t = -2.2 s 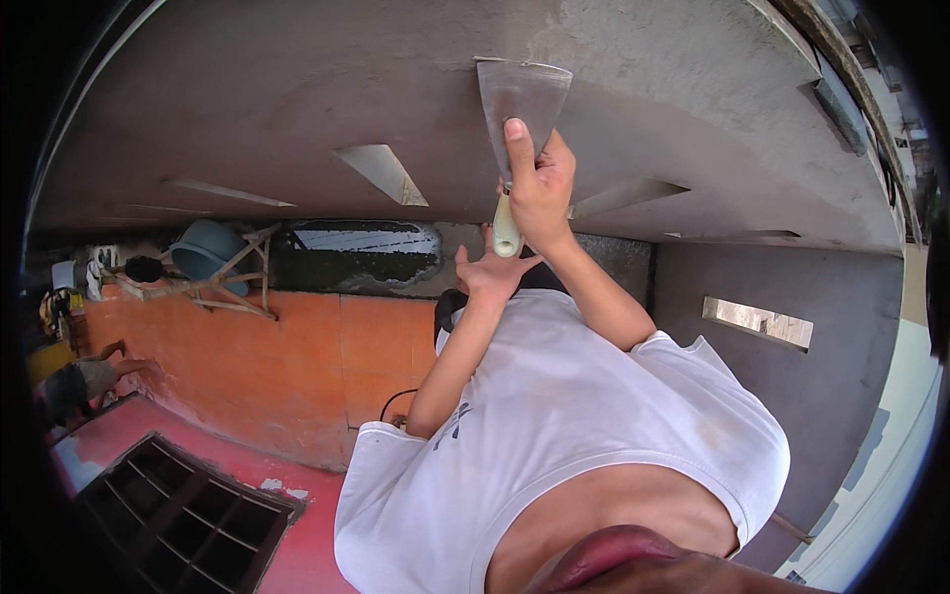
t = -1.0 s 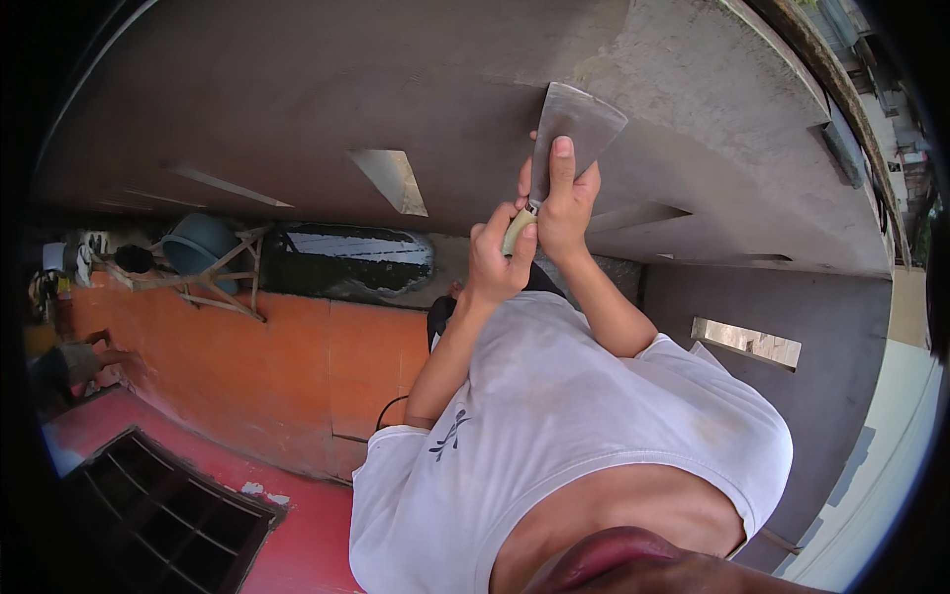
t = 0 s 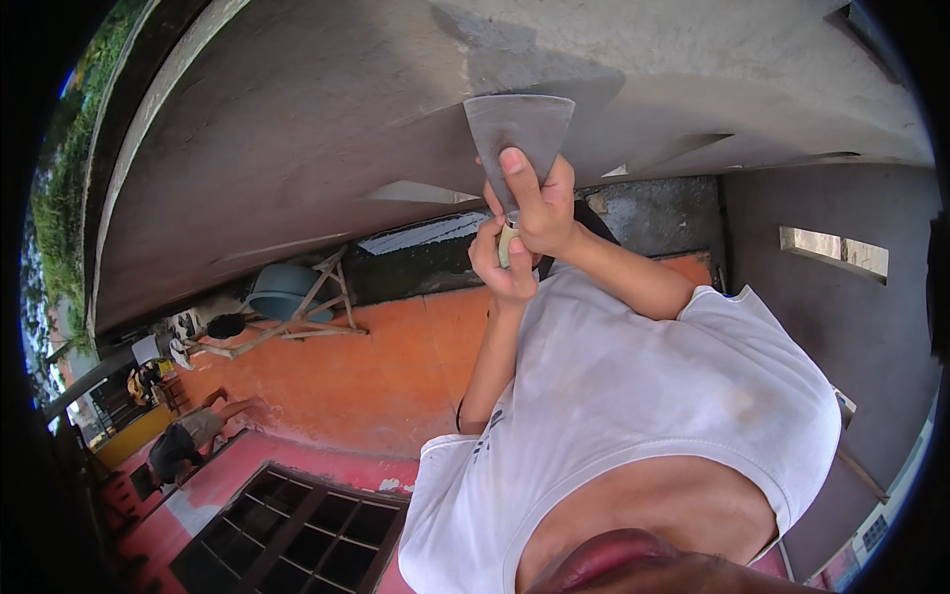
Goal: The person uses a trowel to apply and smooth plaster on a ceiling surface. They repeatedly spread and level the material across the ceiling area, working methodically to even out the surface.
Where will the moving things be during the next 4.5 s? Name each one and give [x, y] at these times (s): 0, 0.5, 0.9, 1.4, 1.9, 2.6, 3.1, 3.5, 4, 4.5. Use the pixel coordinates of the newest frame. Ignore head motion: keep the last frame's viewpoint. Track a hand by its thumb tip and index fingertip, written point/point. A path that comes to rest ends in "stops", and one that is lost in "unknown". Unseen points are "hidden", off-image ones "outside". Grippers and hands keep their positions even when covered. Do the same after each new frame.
metal putty knife with cream handle: [515, 175] [513, 170] [544, 130] [508, 178] [509, 177] [594, 214] [538, 165] [532, 158] stops
left hand: [517, 240]/[509, 219] [522, 237]/[515, 218] [538, 226]/[521, 204] [469, 246]/[492, 245] [460, 270]/[467, 262] [639, 243]/[613, 204] [605, 186]/[549, 175] [596, 187]/[539, 173] [584, 186]/[531, 174] [582, 186]/[535, 176]
right hand: [506, 153]/[483, 169] [504, 151]/[482, 163] [542, 109]/[500, 121] [491, 167]/[503, 191] [467, 161]/[491, 187] [608, 215]/[577, 202] [563, 201]/[515, 198] [554, 203]/[502, 193] [542, 202]/[488, 191] [546, 200]/[489, 193]

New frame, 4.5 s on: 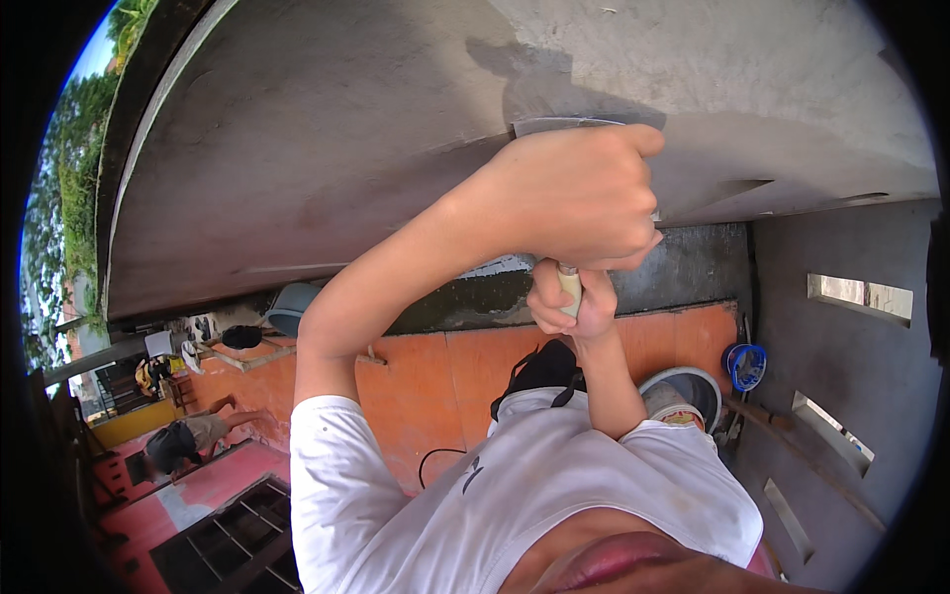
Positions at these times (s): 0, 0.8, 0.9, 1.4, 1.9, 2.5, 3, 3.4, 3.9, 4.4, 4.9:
metal putty knife with cream handle: [568, 205] [580, 209] [580, 209] [576, 204] [583, 200] [587, 191] [576, 198] [576, 204] [578, 191] [575, 206] [565, 194]
left hand: [628, 237]/[579, 223] [639, 238]/[596, 222] [636, 237]/[595, 220] [640, 233]/[583, 210] [653, 220]/[588, 204] [653, 223]/[601, 200] [622, 231]/[589, 217] [604, 230]/[579, 223] [643, 224]/[592, 208] [655, 227]/[588, 208] [626, 221]/[587, 202]
right hand: [588, 249]/[527, 237] [609, 257]/[549, 224] [609, 256]/[548, 228] [604, 253]/[544, 231] [621, 245]/[554, 230] [620, 245]/[554, 219] [615, 257]/[552, 221] [607, 248]/[549, 219] [616, 240]/[551, 262] [611, 245]/[545, 225] [599, 248]/[532, 220]

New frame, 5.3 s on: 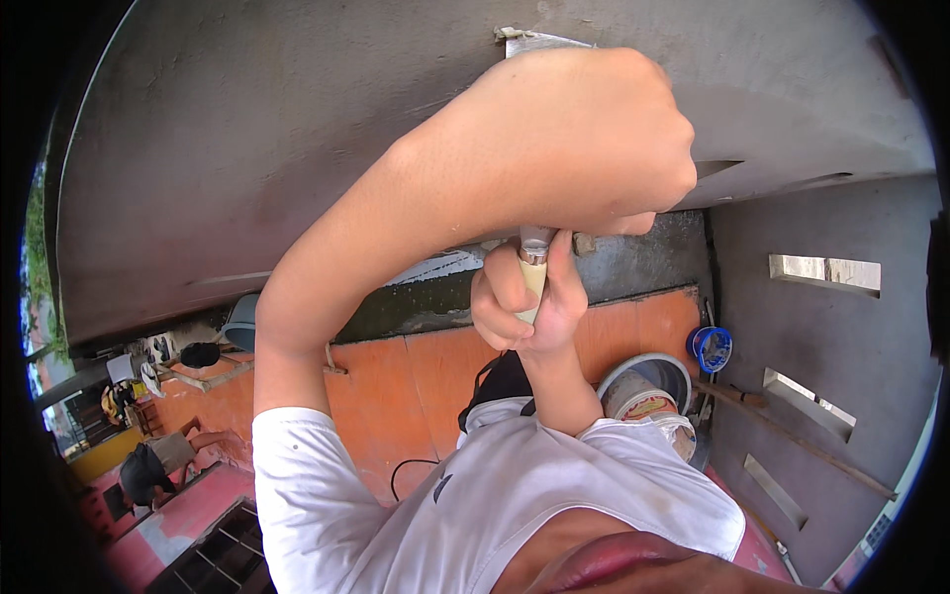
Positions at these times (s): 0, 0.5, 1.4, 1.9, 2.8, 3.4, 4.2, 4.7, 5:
metal putty knife with cream handle: [542, 171] [600, 255] [642, 121] [619, 163] [605, 174] [631, 177] [603, 162] [581, 181] [589, 158]
left hand: [603, 189]/[574, 171] [650, 337]/[635, 328] [566, 364]/[562, 370] [642, 269]/[659, 247] [660, 282]/[672, 188] [682, 282]/[625, 204] [664, 230]/[603, 193] [599, 247]/[571, 228] [599, 235]/[575, 191]
right hand: [576, 228]/[506, 200] [635, 291]/[578, 280] [648, 164]/[612, 235] [638, 227]/[584, 220] [651, 229]/[576, 243] [641, 258]/[593, 270] [640, 213]/[579, 227] [618, 221]/[554, 296] [657, 214]/[542, 273]

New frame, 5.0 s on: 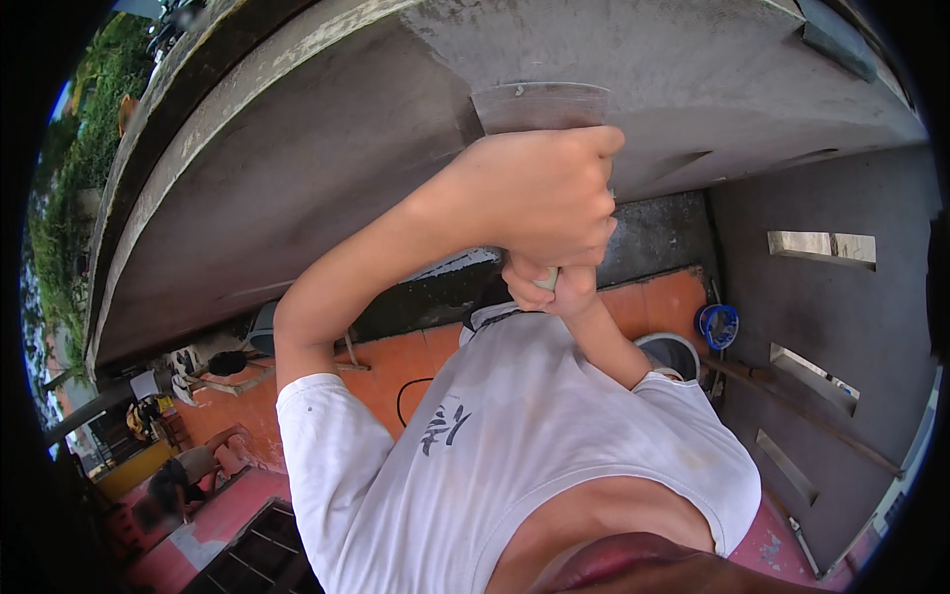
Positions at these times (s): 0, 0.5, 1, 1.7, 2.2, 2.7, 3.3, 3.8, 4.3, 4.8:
metal putty knife with cream handle: [545, 178] [563, 186] [554, 194] [564, 192] [546, 177] [548, 189] [564, 148] [551, 182] [542, 174] [520, 184]
left hand: [554, 237]/[530, 208] [570, 244]/[546, 217] [555, 244]/[542, 216] [590, 243]/[552, 215] [585, 229]/[549, 206] [591, 250]/[546, 219] [624, 220]/[561, 185] [588, 234]/[543, 218] [567, 242]/[529, 215] [561, 231]/[535, 217]
right hand: [605, 215]/[518, 267] [621, 223]/[525, 249] [621, 228]/[519, 256] [626, 227]/[532, 262] [619, 206]/[523, 242] [592, 225]/[519, 245] [612, 194]/[521, 207] [586, 222]/[512, 235] [589, 223]/[495, 247] [558, 230]/[513, 280]

